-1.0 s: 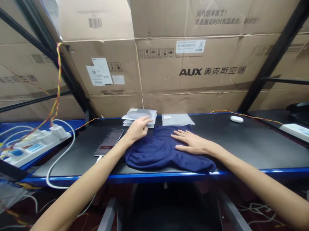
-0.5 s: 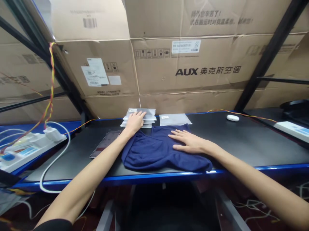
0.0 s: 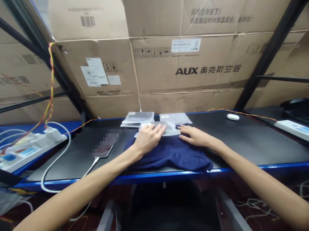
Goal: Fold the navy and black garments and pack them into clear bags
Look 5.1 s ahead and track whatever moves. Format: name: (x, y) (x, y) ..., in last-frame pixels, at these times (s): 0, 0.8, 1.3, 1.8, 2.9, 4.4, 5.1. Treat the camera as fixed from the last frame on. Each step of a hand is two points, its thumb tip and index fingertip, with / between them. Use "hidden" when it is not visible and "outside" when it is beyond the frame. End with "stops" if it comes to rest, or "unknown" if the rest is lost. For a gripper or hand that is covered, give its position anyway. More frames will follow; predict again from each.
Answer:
frosted clear plastic bag: (159, 129) (162, 135) (164, 134) (163, 132) (159, 132) (163, 128) (162, 129)
black garment: hidden hidden hidden hidden hidden (168, 137) (169, 152)
left hand: (158, 133)/(164, 127) (140, 141)/(150, 138) (142, 140)/(147, 139) (144, 140)/(145, 141) (136, 136)/(141, 139) (160, 139)/(168, 135) (153, 157)/(169, 151)
right hand: (179, 138)/(175, 133) (183, 136)/(178, 134) (178, 134)/(172, 130) (149, 145)/(151, 144) (182, 141)/(179, 141) (183, 138)/(182, 140) (179, 138)/(171, 134)

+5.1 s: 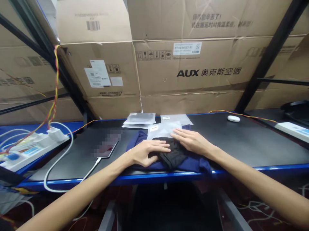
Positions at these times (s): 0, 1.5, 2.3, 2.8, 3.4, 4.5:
frosted clear plastic bag: (164, 130) (175, 119) stops
black garment: (170, 153) (174, 137) (173, 135) (189, 137) (184, 138) (175, 138)
left hand: (155, 157)/(171, 152) (169, 144)/(172, 137) (166, 140)/(171, 136) (191, 145)/(188, 139) (178, 133)/(181, 126) (171, 147)/(167, 140)
right hand: (181, 139)/(172, 135) (186, 139)/(181, 134) (193, 144)/(186, 137) (196, 136)/(189, 131) (193, 141)/(188, 132) (194, 140)/(188, 132)

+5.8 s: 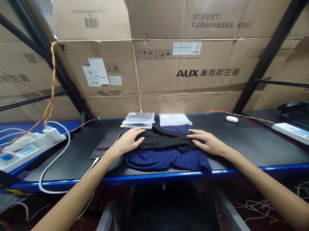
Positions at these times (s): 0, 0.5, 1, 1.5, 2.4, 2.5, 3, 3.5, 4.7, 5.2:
black garment: (165, 139) (166, 141) (165, 147) (165, 148) (166, 144) (166, 144) (167, 149) stops
frosted clear plastic bag: (140, 117) (140, 117) (140, 117) (140, 117) (140, 117) (140, 117) (140, 117) (140, 117) (172, 130) (170, 132)
left hand: (144, 138)/(147, 132) (140, 139)/(141, 139) (141, 160)/(143, 162) (151, 129)/(157, 125) (153, 126)/(156, 119) (155, 125)/(156, 119) (165, 142)/(164, 130) (164, 139)/(164, 129) (166, 139)/(171, 134) (143, 140)/(157, 133)
right hand: (194, 142)/(187, 137) (197, 136)/(194, 136) (202, 166)/(197, 168) (192, 139)/(186, 133) (188, 126)/(187, 126) (186, 124)/(185, 124) (171, 140)/(167, 131) (171, 139)/(167, 131) (185, 128)/(183, 131) (187, 126)/(182, 126)

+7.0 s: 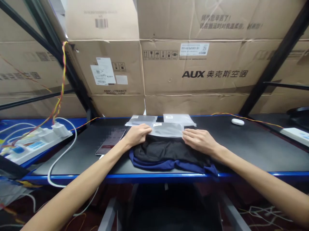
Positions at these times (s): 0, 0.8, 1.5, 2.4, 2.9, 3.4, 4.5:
frosted clear plastic bag: (167, 130) (169, 128) (171, 127) (175, 122) (177, 119) stops
black garment: hidden hidden (170, 136) (168, 147) (172, 145) (178, 135) (190, 135)
left hand: (146, 133)/(150, 136) (164, 137)/(172, 131) (160, 137)/(172, 134) (151, 148)/(166, 147) (152, 145)/(168, 140) (175, 144)/(175, 136) (184, 138)/(185, 132)

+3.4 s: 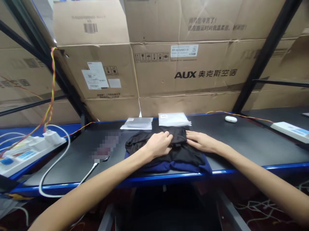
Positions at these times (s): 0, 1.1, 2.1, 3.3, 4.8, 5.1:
black garment: (174, 136) (185, 135) (174, 136) (162, 138) (165, 146) (166, 147)
left hand: (170, 145)/(171, 137) (180, 139)/(180, 132) (160, 135)/(163, 131) (130, 134)/(133, 133) (138, 160)/(139, 163) (146, 141)/(146, 144)
right hand: (187, 142)/(179, 139) (194, 139)/(187, 133) (192, 144)/(187, 134) (192, 144)/(187, 134) (204, 162)/(198, 164) (195, 141)/(193, 141)

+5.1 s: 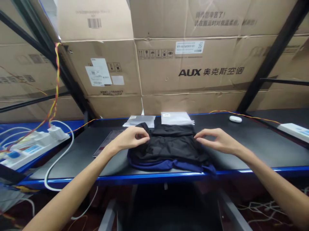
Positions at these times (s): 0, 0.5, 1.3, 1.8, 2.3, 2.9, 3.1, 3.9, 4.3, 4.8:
frosted clear plastic bag: (140, 121) (140, 121) (140, 121) (140, 121) (140, 121) (140, 121) (141, 121) (164, 129) (165, 131) (164, 131)
left hand: (149, 139)/(148, 141) (155, 129)/(156, 130) (160, 128)/(159, 126) (165, 138)/(167, 130) (165, 149)/(166, 135) (146, 126)/(152, 123) (135, 128)/(145, 120) (157, 133)/(165, 128) (144, 141)/(159, 132) (145, 139)/(148, 140)
right hand: (198, 140)/(195, 140) (194, 132)/(194, 132) (188, 128)/(191, 129) (177, 140)/(173, 131) (178, 151)/(171, 135) (178, 150)/(172, 135) (178, 150)/(172, 135) (180, 144)/(175, 133) (181, 143)/(177, 134) (179, 138)/(176, 129)

